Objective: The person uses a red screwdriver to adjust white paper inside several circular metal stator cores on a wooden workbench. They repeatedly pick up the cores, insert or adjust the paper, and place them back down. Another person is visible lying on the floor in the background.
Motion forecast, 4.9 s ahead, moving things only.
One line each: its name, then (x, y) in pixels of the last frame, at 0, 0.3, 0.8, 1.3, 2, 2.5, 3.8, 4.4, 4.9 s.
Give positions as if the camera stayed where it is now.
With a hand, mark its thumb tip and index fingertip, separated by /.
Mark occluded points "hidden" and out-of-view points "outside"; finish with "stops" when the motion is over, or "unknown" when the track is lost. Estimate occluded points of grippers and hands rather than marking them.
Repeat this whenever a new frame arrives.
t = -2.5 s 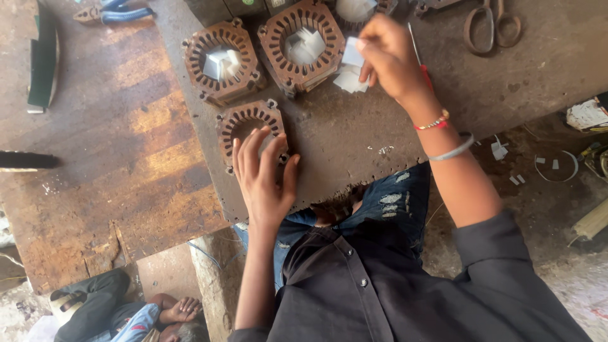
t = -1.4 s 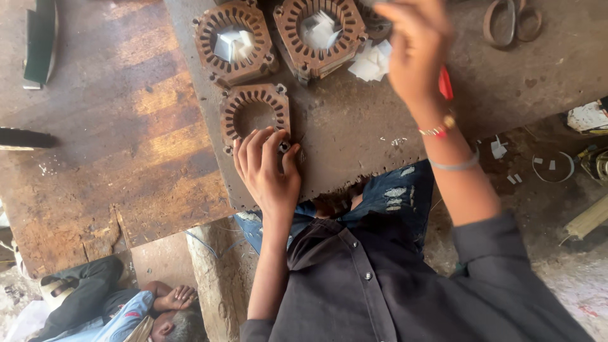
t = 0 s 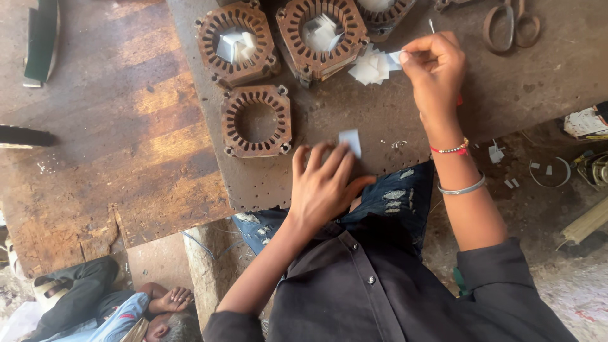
small white paper template: (403, 59) (384, 117) (345, 149) (345, 159) (346, 165) (342, 168) (407, 118) (403, 123) (336, 160)
white insulation paper square: (351, 143) (346, 178) (339, 154) (342, 163) (341, 167) (342, 169) (253, 129) stops
white insulation paper square: hidden hidden hidden hidden hidden hidden hidden (340, 180) (334, 166)
left hand: (369, 178)/(352, 154) (333, 183)/(340, 174) (338, 158)/(336, 143) (339, 164)/(339, 151) (334, 168)/(336, 148) (333, 172)/(332, 161) (336, 134)/(352, 92) (345, 202)/(341, 187) (328, 170)/(326, 154)
right hand: (403, 54)/(405, 53) (393, 112)/(397, 101) (350, 149)/(347, 139) (353, 154)/(351, 150) (354, 158)/(354, 156) (357, 162)/(346, 159) (409, 118)/(412, 116) (404, 124)/(407, 121) (341, 165)/(340, 151)

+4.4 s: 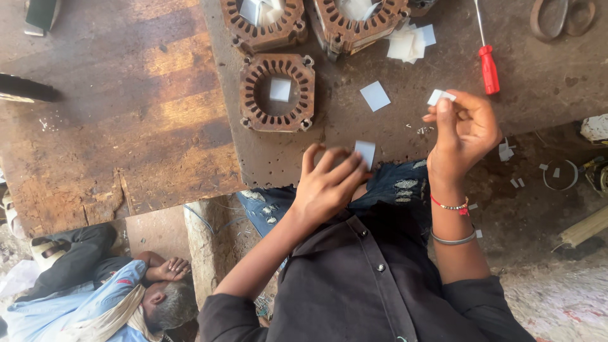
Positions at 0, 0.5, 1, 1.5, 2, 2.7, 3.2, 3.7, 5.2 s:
small white paper template: (441, 98) (363, 132) (361, 139) (364, 142) (362, 143) (364, 146) (360, 150) (360, 149) (420, 111)
white insulation paper square: (364, 154) (358, 139) (359, 142) (360, 145) (358, 145) (359, 147) (358, 153) (361, 151) (269, 93)
white insulation paper square: (375, 96) (375, 96) (375, 96) (375, 96) (375, 96) (375, 96) (375, 96) (375, 96) (368, 129)
left hand: (365, 178)/(364, 161) (353, 142)/(352, 125) (352, 144)/(352, 130) (351, 145)/(352, 130) (356, 151)/(357, 137) (350, 150)/(355, 136) (350, 153)/(351, 143) (346, 150)/(345, 141) (381, 174)/(380, 132)
right hand: (442, 99)/(446, 96) (368, 137)/(369, 122) (368, 135)/(367, 128) (368, 138)/(367, 132) (368, 141)/(368, 139) (371, 140)/(371, 138) (365, 146)/(364, 143) (375, 141)/(362, 144) (422, 110)/(431, 108)

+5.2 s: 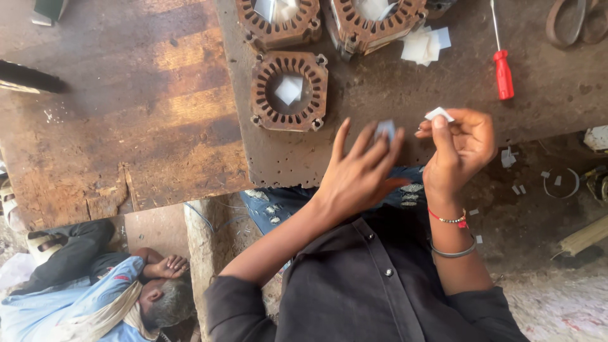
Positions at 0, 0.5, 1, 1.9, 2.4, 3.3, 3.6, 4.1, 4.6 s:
small white paper template: (439, 115) (371, 136) (372, 141) (375, 149) (368, 148) (371, 132) (446, 105) (450, 107) (436, 127)
white insulation paper square: (385, 131) (365, 141) (369, 144) (372, 150) (372, 149) (363, 138) (300, 82) (303, 88) (303, 88)
left hand: (395, 177)/(397, 135) (357, 140)/(361, 125) (362, 146)/(364, 130) (361, 151)/(366, 130) (358, 151)/(358, 140) (353, 140)/(354, 125) (300, 97)/(296, 89) (413, 96)/(415, 54) (370, 183)/(380, 166)
right hand: (440, 114)/(450, 113) (372, 140)/(376, 132) (378, 138)/(377, 130) (382, 143)/(383, 139) (387, 144)/(374, 142) (378, 134)/(379, 129) (444, 106)/(446, 105) (450, 111)/(456, 106) (438, 132)/(442, 127)

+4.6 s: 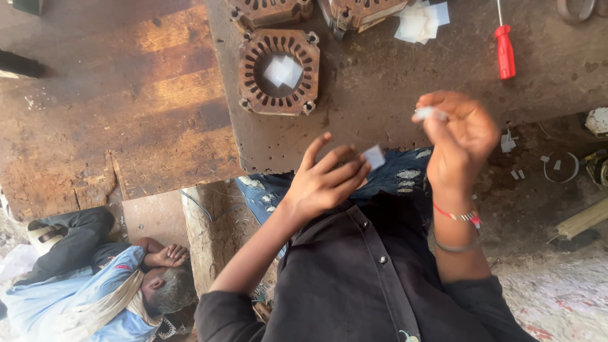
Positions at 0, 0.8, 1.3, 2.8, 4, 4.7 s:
small white paper template: (427, 114) (379, 151) (380, 154) (370, 164) (441, 91) (434, 102)
white insulation paper square: (373, 158) (372, 156) (373, 159) (370, 166) (276, 69) (276, 69)
left hand: (361, 173)/(371, 155) (364, 159)/(368, 143) (367, 161)/(369, 146) (356, 167)/(356, 154) (317, 79)/(338, 59) (372, 162)/(366, 139)
right hand: (430, 119)/(433, 114) (384, 150)/(381, 138) (387, 151)/(385, 143) (394, 153)/(376, 157) (442, 93)/(447, 90) (433, 106)/(439, 104)

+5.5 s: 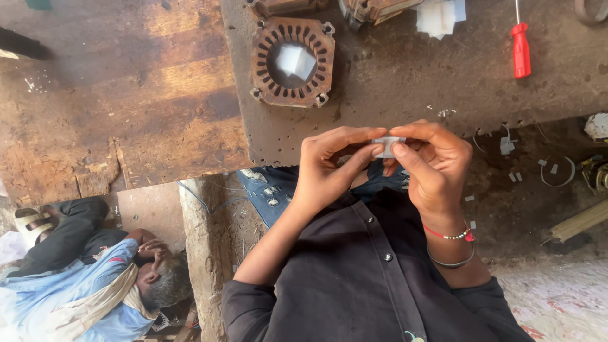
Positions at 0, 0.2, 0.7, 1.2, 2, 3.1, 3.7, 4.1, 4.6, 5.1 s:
small white paper template: (389, 145) (391, 146) (390, 150) (391, 152) (390, 134) (463, 95) (405, 133) (408, 147) (408, 149) (399, 164)
white insulation paper square: (384, 148) (386, 149) (385, 153) (389, 154) (383, 140) (299, 52) stops
white insulation paper square: hidden hidden hidden hidden hidden (408, 71) (401, 137) (406, 150) (406, 152) (398, 165)
left hand: (377, 148)/(380, 129) (378, 149)/(380, 133) (375, 153)/(380, 138) (374, 156)/(375, 143) (367, 140)/(368, 126) (405, 125)/(406, 89) (388, 144)/(390, 126) (389, 148)/(392, 132) (390, 152)/(392, 139) (385, 166)/(392, 148)
right hand: (399, 143)/(396, 133) (400, 144)/(397, 135) (398, 146)/(396, 141) (402, 151)/(395, 144) (404, 137)/(403, 127) (469, 98)/(473, 95) (409, 141)/(414, 128) (409, 146)/(409, 136) (411, 147)/(411, 139) (414, 156)/(416, 154)

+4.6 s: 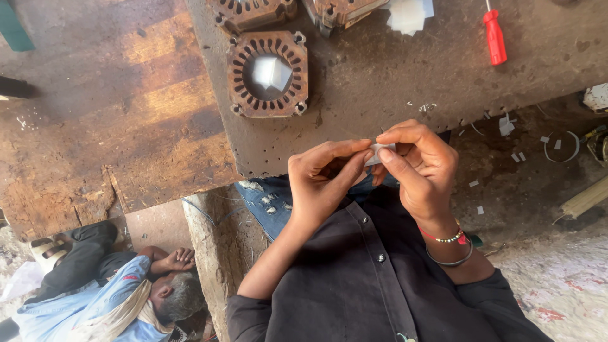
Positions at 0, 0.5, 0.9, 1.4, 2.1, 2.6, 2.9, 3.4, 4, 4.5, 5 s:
small white paper template: (382, 151) (376, 166) (376, 165) (377, 158) (407, 90) (426, 92) (425, 93) (382, 154) (380, 147) (379, 144) (373, 157)
white insulation paper square: (378, 155) (373, 168) (372, 169) (369, 168) (268, 69) stops
white insulation paper square: hidden hidden hidden hidden hidden (408, 18) (386, 67) (369, 150) (376, 151) (373, 150) (369, 161)
left hand: (365, 156)/(365, 143) (363, 169)/(368, 151) (362, 174)/(362, 161) (360, 169)/(360, 158) (260, 80)/(266, 70) (388, 68)/(405, 23) (386, 106)/(385, 75) (355, 158)/(362, 142) (364, 154)/(367, 139) (361, 151)/(363, 137) (361, 163)/(364, 146)
right hand: (385, 149)/(383, 141) (388, 157)/(390, 155) (382, 163)/(381, 162) (383, 157)/(376, 158) (416, 90)/(417, 85) (428, 93)/(433, 87) (427, 95)/(432, 88) (389, 149)/(393, 144) (379, 151)/(381, 134) (380, 144)/(381, 133) (385, 156)/(382, 149)

